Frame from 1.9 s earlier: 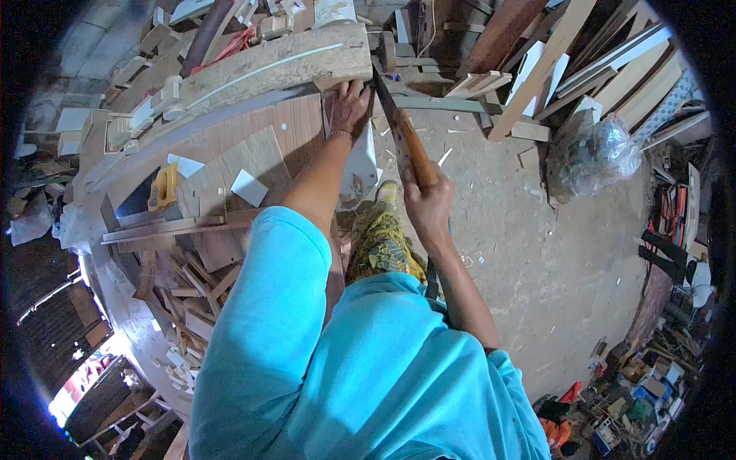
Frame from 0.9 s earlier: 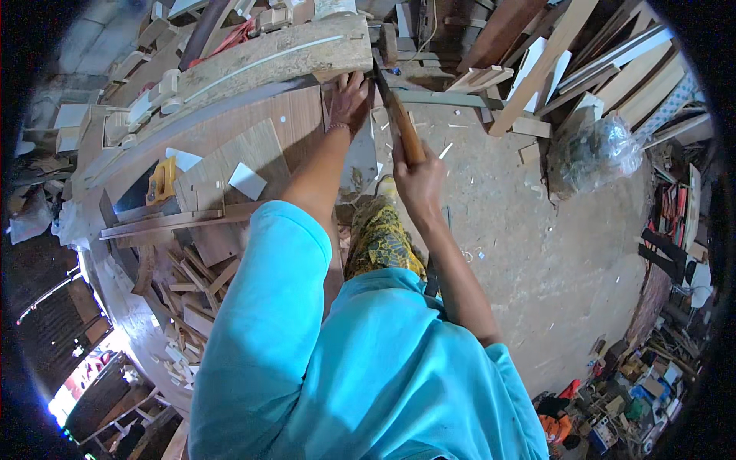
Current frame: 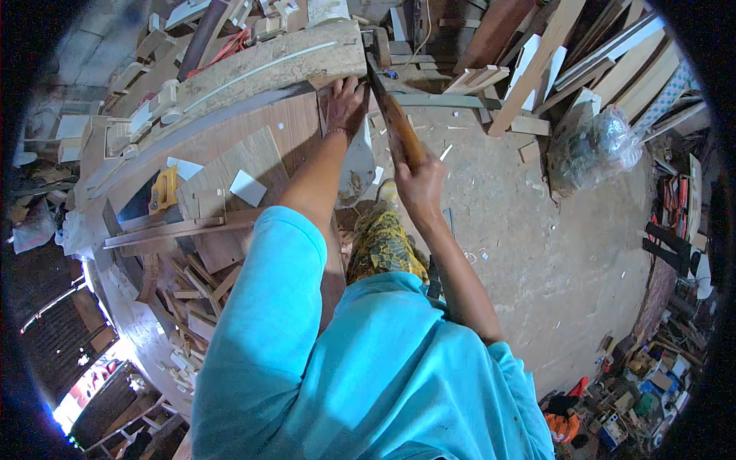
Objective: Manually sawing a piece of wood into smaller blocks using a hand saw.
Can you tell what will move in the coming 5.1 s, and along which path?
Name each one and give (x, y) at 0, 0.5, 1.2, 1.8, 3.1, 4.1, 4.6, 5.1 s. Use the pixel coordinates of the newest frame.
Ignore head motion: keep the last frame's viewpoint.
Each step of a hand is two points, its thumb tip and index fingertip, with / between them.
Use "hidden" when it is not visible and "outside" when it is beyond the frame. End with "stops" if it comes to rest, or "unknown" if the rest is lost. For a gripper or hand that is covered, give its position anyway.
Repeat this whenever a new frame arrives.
hand saw with wooden handle: (390, 107) (394, 123) (394, 112) (402, 118) (399, 127) (398, 123) (392, 136) (389, 130)
right hand: (395, 156)/(403, 150) (400, 171)/(408, 170) (400, 162)/(409, 160) (403, 173)/(411, 173) (401, 177)/(407, 186) (402, 170)/(408, 173) (394, 194)/(400, 196) (390, 192)/(400, 192)

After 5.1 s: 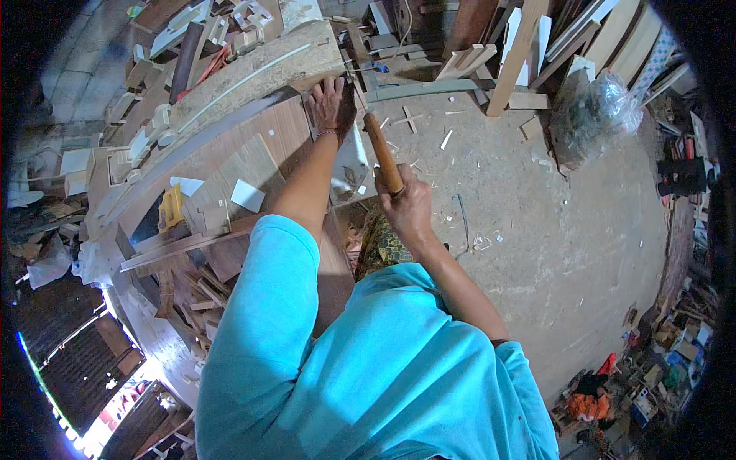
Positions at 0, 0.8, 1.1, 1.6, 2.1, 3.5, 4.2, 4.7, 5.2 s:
hand saw with wooden handle: (370, 121) (377, 103) (389, 101) (365, 34) (386, 68) (368, 99) (372, 112) (364, 102) (365, 113)
right hand: (381, 182)/(391, 180) (389, 148)/(397, 138) (393, 107)/(402, 121) outside/(351, 5) (355, 66)/(370, 82) (377, 161)/(388, 149) (380, 171)/(388, 159) (374, 159)/(386, 149) (371, 176)/(385, 169)

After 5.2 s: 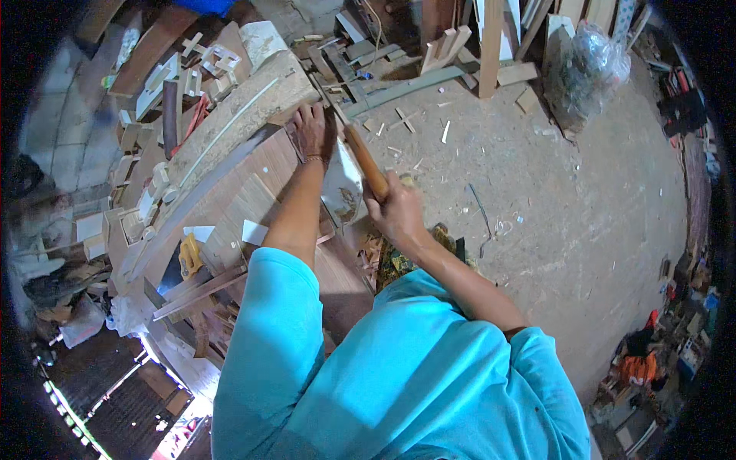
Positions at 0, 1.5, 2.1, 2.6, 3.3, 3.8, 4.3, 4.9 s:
hand saw with wooden handle: (350, 132) (358, 121) (354, 125) (356, 133) (375, 188) (383, 214) (337, 130) (321, 97)
small wooden block: hidden hidden hidden hidden (330, 155) (338, 161) (298, 89) (296, 74)
left hand: (326, 116)/(321, 108) (316, 110)/(315, 108) (325, 116)/(322, 109) (325, 118)/(321, 112) (332, 147)/(333, 138) (327, 149)/(331, 142) (295, 94)/(293, 86) (284, 82)/(286, 77)
right hand: (369, 192)/(381, 182) (372, 190)/(383, 174) (369, 168)/(385, 170) (376, 175)/(391, 184) (394, 250)/(413, 250) (394, 285)/(412, 271) (347, 186)/(372, 183) (325, 151)/(351, 151)

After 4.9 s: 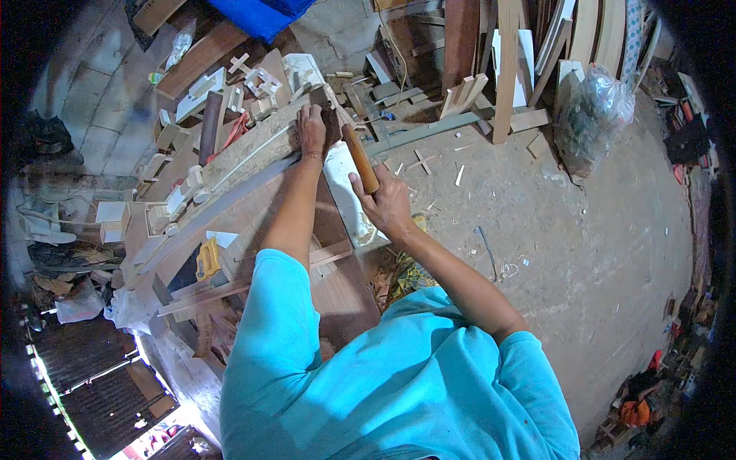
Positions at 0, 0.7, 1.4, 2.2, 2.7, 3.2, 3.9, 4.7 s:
left hand: (313, 114)/(315, 110) (322, 120)/(319, 113) (322, 107)/(317, 107) stops
right hand: (348, 177)/(369, 180) (360, 170)/(380, 177) (363, 171)/(381, 175) (363, 171)/(380, 179) (369, 170)/(381, 178) (367, 172)/(382, 184) (364, 174)/(381, 187) (364, 180)/(376, 184)

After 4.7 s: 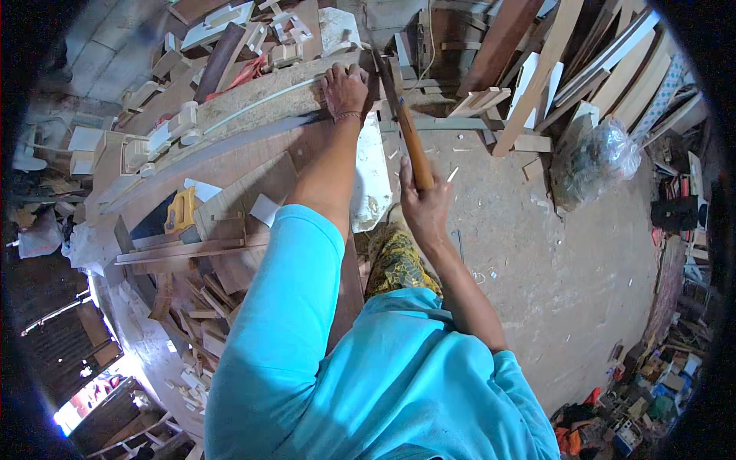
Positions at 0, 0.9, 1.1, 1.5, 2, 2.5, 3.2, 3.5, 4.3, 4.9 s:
hand saw with wooden handle: (404, 114) (421, 114) (411, 112) (406, 122) (402, 124) (397, 101) (395, 116) (392, 114) (396, 107) (395, 94)
left hand: (360, 72)/(356, 69) (360, 71)/(352, 70) (359, 72)/(351, 69) (357, 73)/(353, 72) (353, 73)/(348, 72) (356, 72)/(348, 70) (349, 71)/(341, 72) (348, 71)/(339, 71) (352, 70)/(345, 69) (356, 69)/(350, 68)
right hand: (401, 165)/(410, 172) (421, 166)/(426, 184) (411, 161)/(420, 172) (404, 177)/(415, 183) (394, 177)/(405, 178) (384, 161)/(399, 155) (384, 181)/(401, 165) (382, 187)/(402, 165) (385, 160)/(397, 149) (388, 153)/(397, 156)

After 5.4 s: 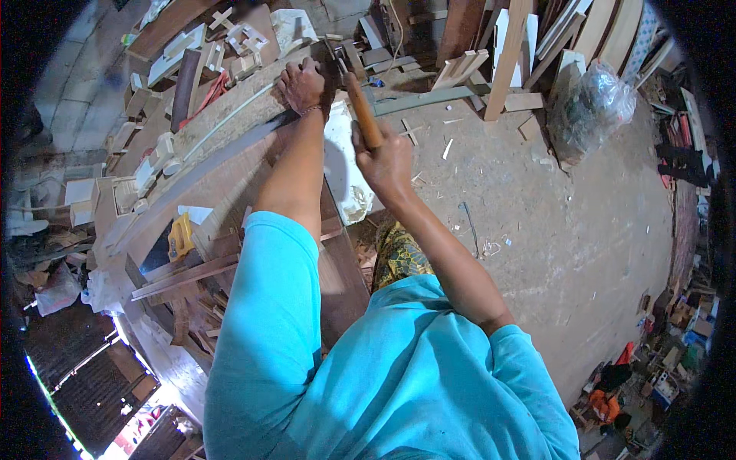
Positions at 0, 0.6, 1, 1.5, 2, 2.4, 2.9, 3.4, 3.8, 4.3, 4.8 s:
hand saw with wooden handle: (351, 83) (365, 105) (361, 109) (346, 85) (344, 68) (352, 86) (356, 79) (348, 80) (355, 89) (353, 94) (358, 112)
right hand: (354, 138)/(365, 140) (375, 164)/(379, 154) (371, 162)/(379, 162) (357, 138)/(367, 137) (358, 117)/(370, 121) (363, 147)/(374, 143) (367, 138)/(377, 129) (362, 138)/(371, 136) (358, 143)/(370, 138) (362, 145)/(375, 148) (364, 162)/(376, 162)

